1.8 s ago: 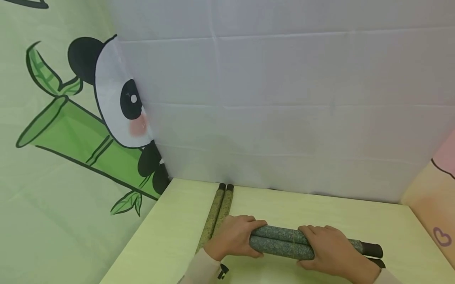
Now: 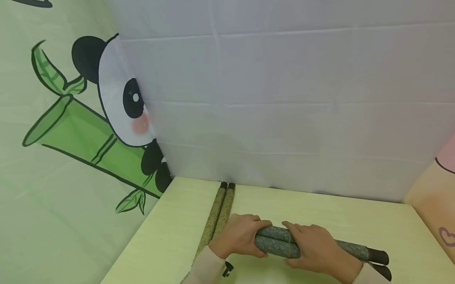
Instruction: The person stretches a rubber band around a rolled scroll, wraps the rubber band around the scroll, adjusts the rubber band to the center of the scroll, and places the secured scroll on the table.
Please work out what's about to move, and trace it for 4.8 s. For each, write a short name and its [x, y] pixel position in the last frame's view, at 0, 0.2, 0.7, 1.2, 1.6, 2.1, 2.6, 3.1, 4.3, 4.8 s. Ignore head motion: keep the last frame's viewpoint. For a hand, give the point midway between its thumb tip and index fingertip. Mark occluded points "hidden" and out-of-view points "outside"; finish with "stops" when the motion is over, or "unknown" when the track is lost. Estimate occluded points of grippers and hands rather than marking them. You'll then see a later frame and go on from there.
blue-gray patterned scroll: [306, 245] [302, 243] [299, 239] [294, 235] [293, 232] [288, 233] [278, 224] [261, 222] [248, 228] [247, 227]
thin yellow rubber band: [291, 239] [288, 240] [283, 236] [278, 234] hidden hidden hidden hidden hidden hidden
left hand: [262, 239] [261, 238] [258, 234] [263, 235] [279, 234] [277, 236] [271, 231] [262, 227] [248, 227] [247, 224]
right hand: [278, 243] [283, 244] [288, 240] [294, 237] [292, 234] [285, 233] [287, 226] [294, 224] [297, 226] [297, 227]

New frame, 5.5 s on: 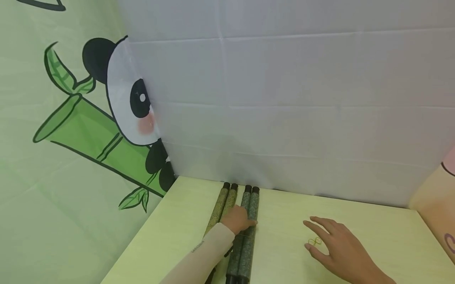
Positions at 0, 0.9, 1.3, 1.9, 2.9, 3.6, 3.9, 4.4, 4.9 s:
yellow-green patterned scroll: [219, 222] [217, 228] [217, 228] [217, 228] [223, 209] [266, 231] [275, 240] [281, 247] [281, 243]
left hand: [244, 226] [222, 216] [219, 221] [218, 221] [225, 211] [261, 230] [269, 241] [262, 242] [243, 237]
right hand: [298, 232] [301, 239] [300, 242] [301, 245] [303, 239] [283, 238] [281, 242] [288, 251] [289, 244]

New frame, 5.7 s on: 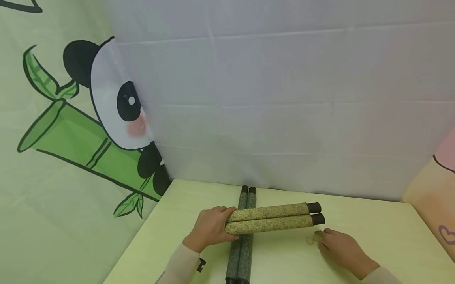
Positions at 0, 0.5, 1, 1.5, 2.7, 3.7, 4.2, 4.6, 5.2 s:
yellow-green patterned scroll: [260, 220] [260, 221] [260, 229] [261, 229] [257, 233] [260, 244] [255, 233] [264, 233] [266, 243]
thin yellow rubber band: [313, 240] [322, 236] [326, 242] [335, 238] [328, 234] [327, 245] [318, 233] [318, 226] [314, 247]
left hand: [231, 223] [231, 224] [231, 229] [230, 229] [225, 233] [225, 240] [223, 234] [231, 236] [230, 239]
right hand: [310, 239] [313, 243] [317, 238] [328, 236] [313, 228] [309, 257] [308, 264] [302, 244] [297, 223]

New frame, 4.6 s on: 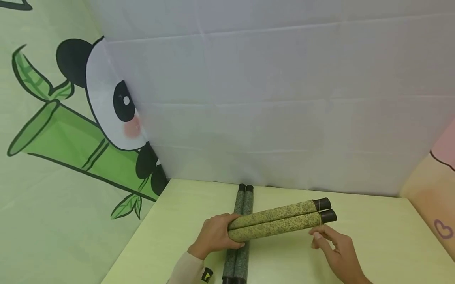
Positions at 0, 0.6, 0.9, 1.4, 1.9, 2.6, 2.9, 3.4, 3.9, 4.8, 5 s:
yellow-green patterned scroll: [268, 223] [270, 232] [272, 235] [261, 218] [256, 207] [266, 203] [267, 210] [265, 220] [266, 236] [261, 245] [261, 246]
thin yellow rubber band: [319, 213] [316, 232] [325, 243] [308, 206] [301, 191] [308, 184] [308, 188] [311, 202] [318, 230] [314, 239] [312, 240]
left hand: [237, 228] [236, 232] [238, 231] [229, 223] [228, 217] [239, 217] [241, 225] [235, 232] [229, 240] [224, 248] [225, 249]
right hand: [305, 231] [299, 212] [287, 215] [298, 214] [306, 251] [316, 196] [308, 192] [299, 203] [307, 221] [299, 234] [312, 245]

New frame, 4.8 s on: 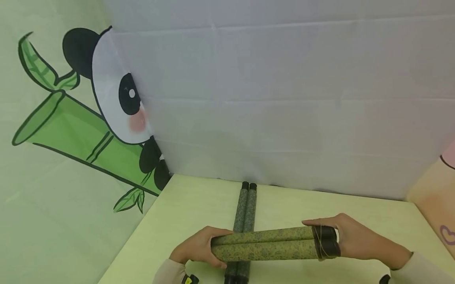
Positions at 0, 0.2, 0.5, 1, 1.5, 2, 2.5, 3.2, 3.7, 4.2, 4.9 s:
yellow-green patterned scroll: [264, 245] [264, 246] [263, 235] [267, 231] [269, 231] [277, 228] [283, 223] [282, 215] [284, 213] [282, 215] [287, 209]
thin yellow rubber band: [319, 242] [317, 243] [315, 220] [316, 211] [317, 209] [327, 208] [333, 199] [329, 190] [332, 187] [325, 188] [331, 178]
left hand: [226, 246] [226, 248] [228, 242] [234, 243] [237, 244] [243, 240] [248, 235] [245, 229] [250, 228] [252, 233] [254, 227]
right hand: [303, 236] [317, 248] [315, 232] [312, 218] [317, 219] [329, 223] [330, 212] [326, 204] [329, 205] [318, 203] [325, 195]

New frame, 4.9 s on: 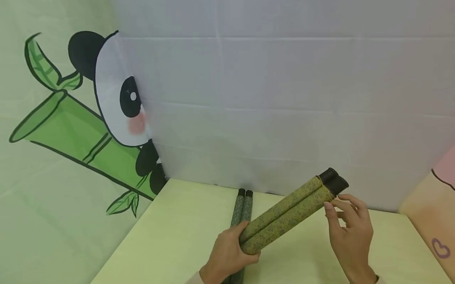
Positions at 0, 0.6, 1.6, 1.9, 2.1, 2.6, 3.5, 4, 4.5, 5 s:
yellow-green patterned scroll: [282, 217] [278, 215] [274, 229] [274, 231] [273, 233] [269, 237] [271, 232] [281, 235] [278, 241] [279, 241]
thin yellow rubber band: [326, 188] [326, 191] [325, 226] [322, 231] [320, 233] [315, 241] [318, 235] hidden hidden hidden
left hand: [249, 234] [242, 228] [242, 231] [243, 232] [242, 233] [240, 231] [237, 229] [242, 231] [242, 236] [242, 236]
right hand: [319, 203] [319, 196] [316, 212] [313, 211] [309, 212] [317, 216] [307, 209] [316, 238] [303, 241] [311, 251]

